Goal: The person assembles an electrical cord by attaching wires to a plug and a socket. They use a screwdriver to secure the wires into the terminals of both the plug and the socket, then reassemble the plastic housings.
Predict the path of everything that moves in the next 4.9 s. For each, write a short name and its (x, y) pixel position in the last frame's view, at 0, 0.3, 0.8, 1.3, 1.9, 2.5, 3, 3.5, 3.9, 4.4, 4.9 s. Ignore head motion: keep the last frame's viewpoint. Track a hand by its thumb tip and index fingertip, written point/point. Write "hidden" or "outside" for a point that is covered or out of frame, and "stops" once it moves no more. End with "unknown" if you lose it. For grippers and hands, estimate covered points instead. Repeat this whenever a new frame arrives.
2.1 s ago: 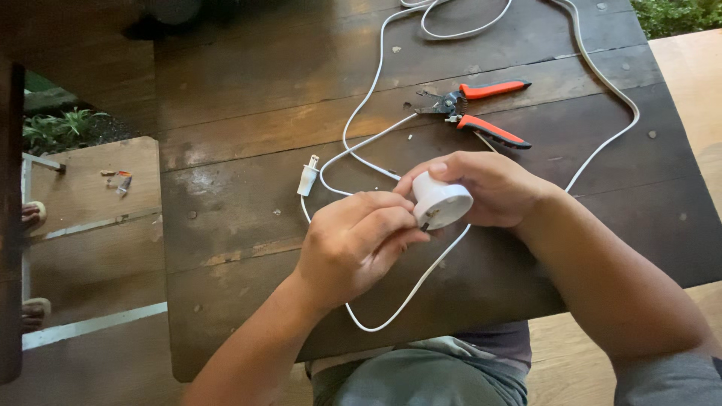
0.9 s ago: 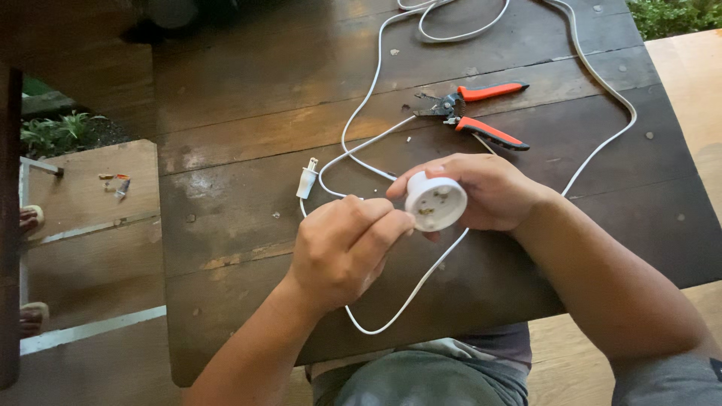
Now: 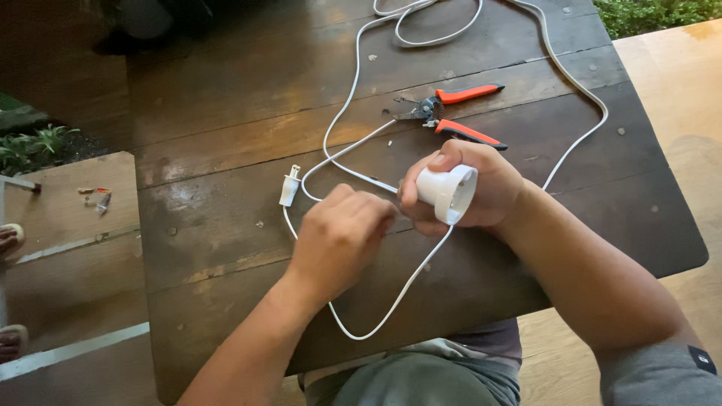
white round lamp socket: (448, 192) (423, 193) (343, 177) (326, 172) (334, 163) (334, 187) (344, 186) (344, 185) (344, 185) (344, 194) (346, 186)
red-handled screwdriver: hidden hidden (475, 216) (475, 216) (454, 127) (479, 70) (433, 80) (434, 78) (434, 77) (432, 86) (430, 84)
left hand: (385, 219)/(389, 213) (389, 219)/(383, 185) (352, 199)/(331, 144) (342, 175)/(317, 153) (361, 188)/(325, 150) (288, 153)/(342, 177) (297, 172)/(346, 188) (294, 178)/(349, 182) (292, 178)/(352, 182) (296, 170)/(347, 179) (297, 170)/(343, 167)
right hand: (438, 163)/(411, 202) (416, 159)/(402, 177) (464, 140)/(473, 136) (477, 225)/(468, 210) (477, 153)/(448, 107) (560, 6)/outside (486, 18)/outside (485, 11)/outside (485, 12)/outside (506, 52)/outside (493, 36)/outside

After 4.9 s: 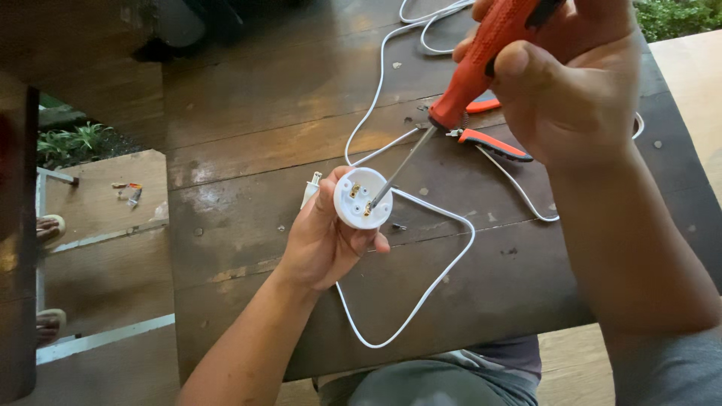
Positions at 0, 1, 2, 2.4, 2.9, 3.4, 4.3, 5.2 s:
right hand: (523, 54)/outside (560, 27)/(538, 25) (568, 8)/(527, 24) (560, 23)/(530, 21) (562, 14)/(538, 25) (526, 39)/(510, 45) (539, 29)/(523, 16) (533, 61)/(520, 32)

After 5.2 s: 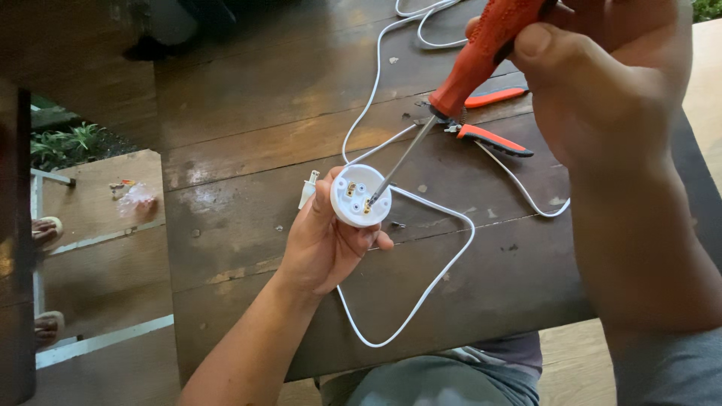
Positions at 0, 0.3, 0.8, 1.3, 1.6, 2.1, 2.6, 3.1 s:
white round lamp socket: (361, 196) (360, 196) (356, 196) (359, 198) (360, 198) (357, 201) (363, 205) (379, 220)
red-handled screwdriver: (453, 95) (456, 99) (454, 98) (453, 92) (460, 95) (450, 98) (439, 88) (453, 97)
left hand: (311, 181)/(356, 190) (309, 181)/(358, 184) (306, 181)/(351, 188) (310, 184)/(355, 190) (311, 184)/(358, 187) (307, 185)/(354, 187) (327, 224)/(360, 189) (356, 251)/(369, 210)
right hand: (532, 50)/(518, 18) (531, 44)/(516, 23) (550, 40)/(524, 45) (537, 20)/(513, 39) (557, 20)/(523, 27) (534, 31)/(502, 33) (507, 21)/(486, 40) (537, 25)/(517, 26)

